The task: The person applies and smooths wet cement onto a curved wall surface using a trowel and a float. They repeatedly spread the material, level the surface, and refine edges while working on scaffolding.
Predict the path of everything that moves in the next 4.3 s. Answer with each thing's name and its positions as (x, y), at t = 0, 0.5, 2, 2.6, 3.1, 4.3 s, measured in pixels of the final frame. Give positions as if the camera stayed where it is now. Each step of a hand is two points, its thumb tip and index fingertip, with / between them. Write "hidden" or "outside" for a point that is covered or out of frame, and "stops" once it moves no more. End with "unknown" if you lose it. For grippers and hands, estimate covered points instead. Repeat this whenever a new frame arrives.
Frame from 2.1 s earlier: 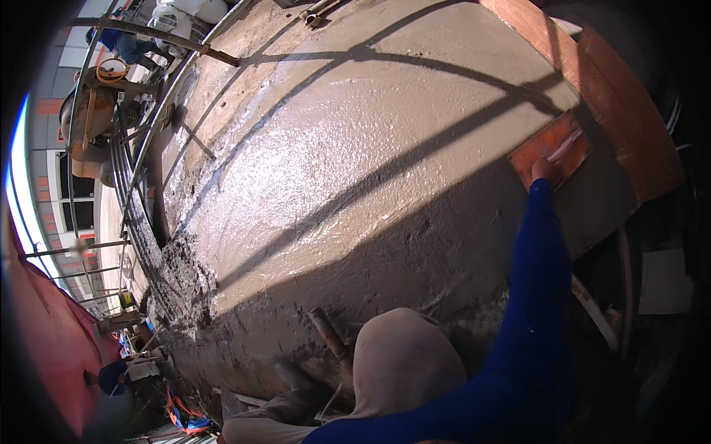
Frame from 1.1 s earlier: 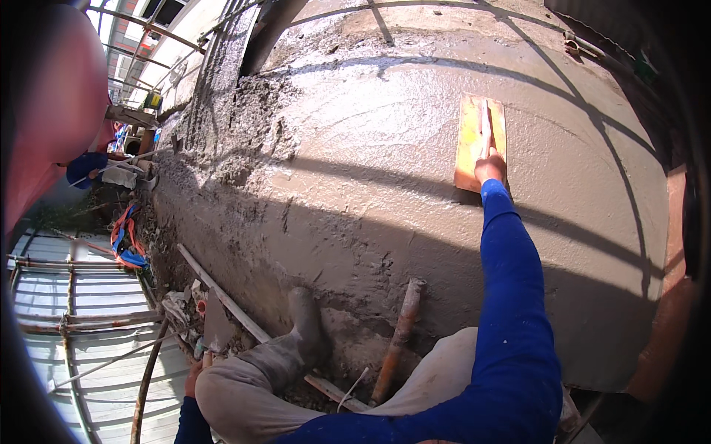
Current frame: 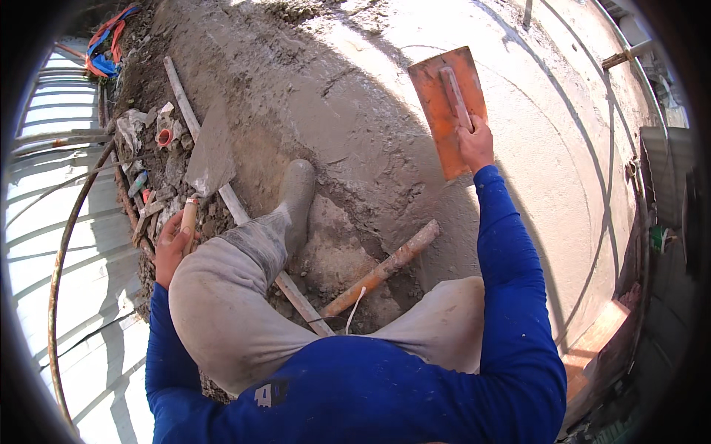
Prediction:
orange rectangular float: (450, 111) (389, 146) (468, 140) (391, 137) (405, 151) (479, 167)
pointed steel trowel with wooden handle: (207, 164) (204, 178) (124, 201) (131, 182) (132, 181) (136, 168)
left hand: (186, 228)/(185, 211) (193, 243)/(189, 224) (148, 293)/(132, 275) (146, 276)/(132, 256) (146, 274)/(132, 254) (142, 261)/(131, 242)
right hand: (458, 123)/(461, 120) (393, 135)/(389, 139) (461, 139)/(468, 138) (391, 148)/(393, 141) (406, 155)/(410, 150) (486, 156)/(496, 148)

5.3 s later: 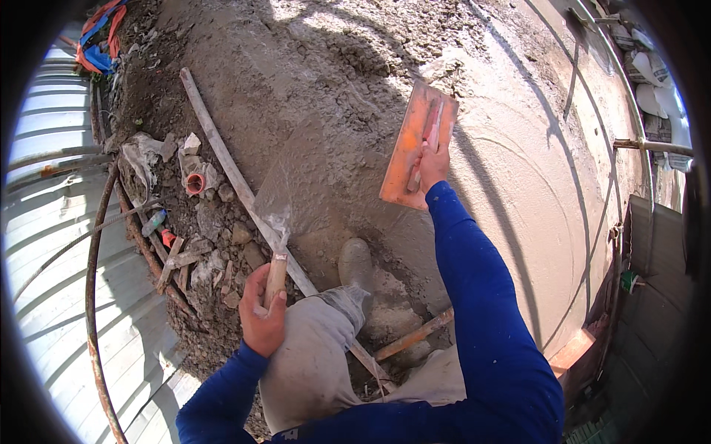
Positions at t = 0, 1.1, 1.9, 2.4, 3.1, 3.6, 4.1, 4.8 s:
orange rectangular float: (419, 147) (495, 286) (469, 262) (396, 235) (411, 289) (394, 321) (367, 332) (363, 329)
pointed steel trowel with wooden handle: (284, 202) (309, 243) (345, 192) (302, 91) (344, 131) (346, 135) (342, 139) (368, 158)
left hand: (281, 296)/(270, 270) (265, 299)/(266, 283) (253, 228)/(252, 231) (219, 90)/(228, 87) (291, 115)/(318, 121) (311, 117)/(329, 125) (309, 117)/(327, 126) (327, 141)/(344, 147)
right hand: (424, 144)/(426, 143) (495, 288)/(494, 286) (467, 259)/(464, 262) (395, 237)/(394, 237) (417, 291)/(415, 291) (399, 335)/(405, 344) (372, 348)/(381, 358) (368, 351)/(379, 358)

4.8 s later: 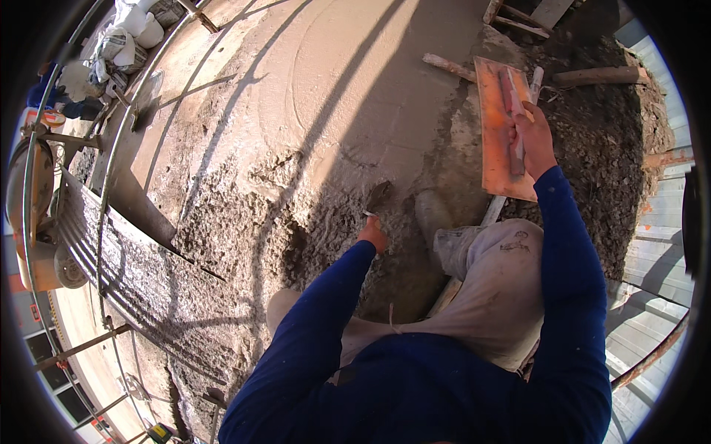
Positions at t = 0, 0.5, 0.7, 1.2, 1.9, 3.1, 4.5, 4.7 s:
orange rectangular float: (508, 129) (505, 131) (511, 130) (495, 121) (474, 124) (478, 145) (501, 137) (520, 143)
pointed steel trowel with wooden handle: (377, 200) (372, 211) (361, 241) (352, 251) (368, 252) (271, 243) (207, 268) (213, 251)
left hand: (378, 240)/(376, 224) (373, 250)/(371, 234) (365, 276)/(363, 262) (361, 282)/(360, 267) (377, 282)/(370, 270) (271, 269)/(270, 261) (225, 269)/(228, 270) (243, 265)/(240, 264)
right hand: (520, 115)/(521, 105) (516, 115)/(517, 104) (522, 117)/(522, 106) (509, 102)/(506, 91) (480, 106)/(478, 93) (488, 132)/(485, 118) (511, 130)/(504, 116) (529, 133)/(523, 119)

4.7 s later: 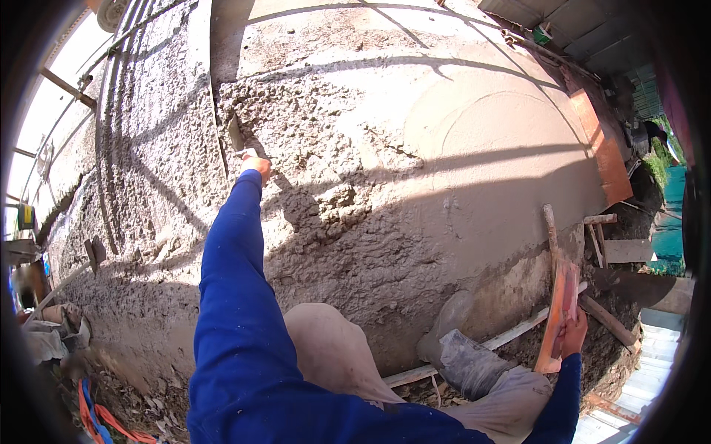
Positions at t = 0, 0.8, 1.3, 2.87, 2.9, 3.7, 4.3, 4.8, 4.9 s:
orange rectangular float: (559, 316) (492, 181) (482, 208) (523, 249) (521, 250) (524, 267) (407, 210) (319, 208) (318, 201)
pointed steel trowel with wooden handle: (237, 137) (247, 191) (194, 168) (267, 128) (269, 133) (341, 121) (199, 167) (96, 271) (97, 294)
left hand: (249, 179)/(247, 175) (247, 248)/(238, 238) (199, 229)/(189, 227) (274, 180)/(266, 169) (280, 181)/(271, 170) (338, 168)/(331, 156) (206, 245)/(199, 221) (162, 377)/(133, 352) (165, 388)/(136, 365)
right hand: (570, 317)/(573, 304) (505, 184)/(503, 171) (483, 205)/(481, 194) (537, 253)/(538, 237) (536, 254)/(537, 238) (530, 271)/(534, 256) (413, 210)/(413, 188) (310, 224)/(301, 208) (316, 215)/(308, 196)

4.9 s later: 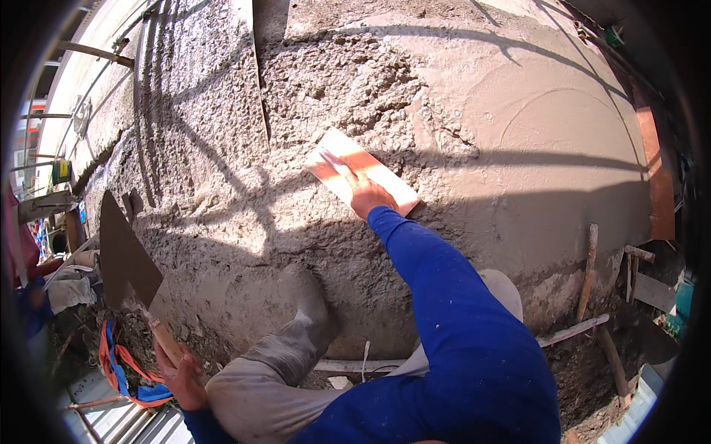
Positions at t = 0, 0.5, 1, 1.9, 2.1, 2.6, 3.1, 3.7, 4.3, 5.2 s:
orange rectangular float: (361, 178) (381, 167) (443, 181) (380, 235) (406, 234) (540, 252) (533, 302) (527, 298) (528, 370) (528, 370)
pointed steel trowel with wooden handle: (128, 269) (140, 278) (140, 276) (157, 257) (232, 196) (320, 166) (294, 127) (355, 218) (450, 166) (368, 283)
left hand: (185, 355)/(161, 331) (194, 366)/(171, 345) (186, 357)/(166, 336) (200, 343)/(184, 317) (233, 281)/(222, 253) (313, 231)/(306, 208) (294, 193)/(288, 173) (307, 282)/(314, 250) (441, 278)/(426, 241) (280, 379)/(268, 350)
right hand: (358, 191)/(352, 171) (378, 173)/(375, 150) (451, 179)/(451, 168) (383, 221)/(376, 208) (410, 231)/(399, 220) (542, 257)/(548, 245) (538, 307)/(544, 304) (528, 305)/(536, 303) (435, 236)/(419, 237) (396, 310)/(394, 296)

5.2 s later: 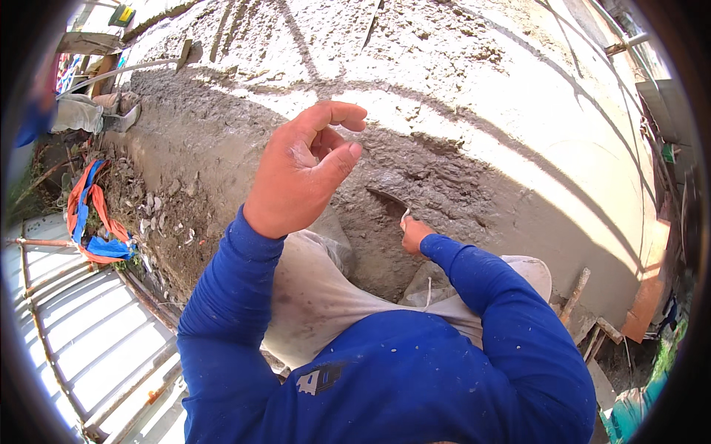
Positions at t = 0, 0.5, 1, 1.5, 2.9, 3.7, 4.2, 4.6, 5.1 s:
pointed steel trowel with wooden handle: (390, 202) (394, 205) (523, 123) (466, 77) (432, 77) (441, 188) (422, 193) (416, 174) (427, 165)
left hand: (358, 150)/(363, 119) (365, 134)/(377, 110) (239, 184)/(241, 168) (185, 297)/(186, 285) (193, 297)/(196, 284) (202, 271)/(206, 256) (222, 265)/(225, 248) (232, 247)/(237, 232) (208, 247)/(206, 233)
right hand: (404, 239)/(406, 227) (420, 236)/(421, 224) (522, 173)/(528, 169) (468, 112)/(473, 104) (454, 127)/(456, 127) (482, 226)/(485, 217) (454, 208)/(460, 203) (448, 198)/(453, 193) (457, 183)/(466, 185)

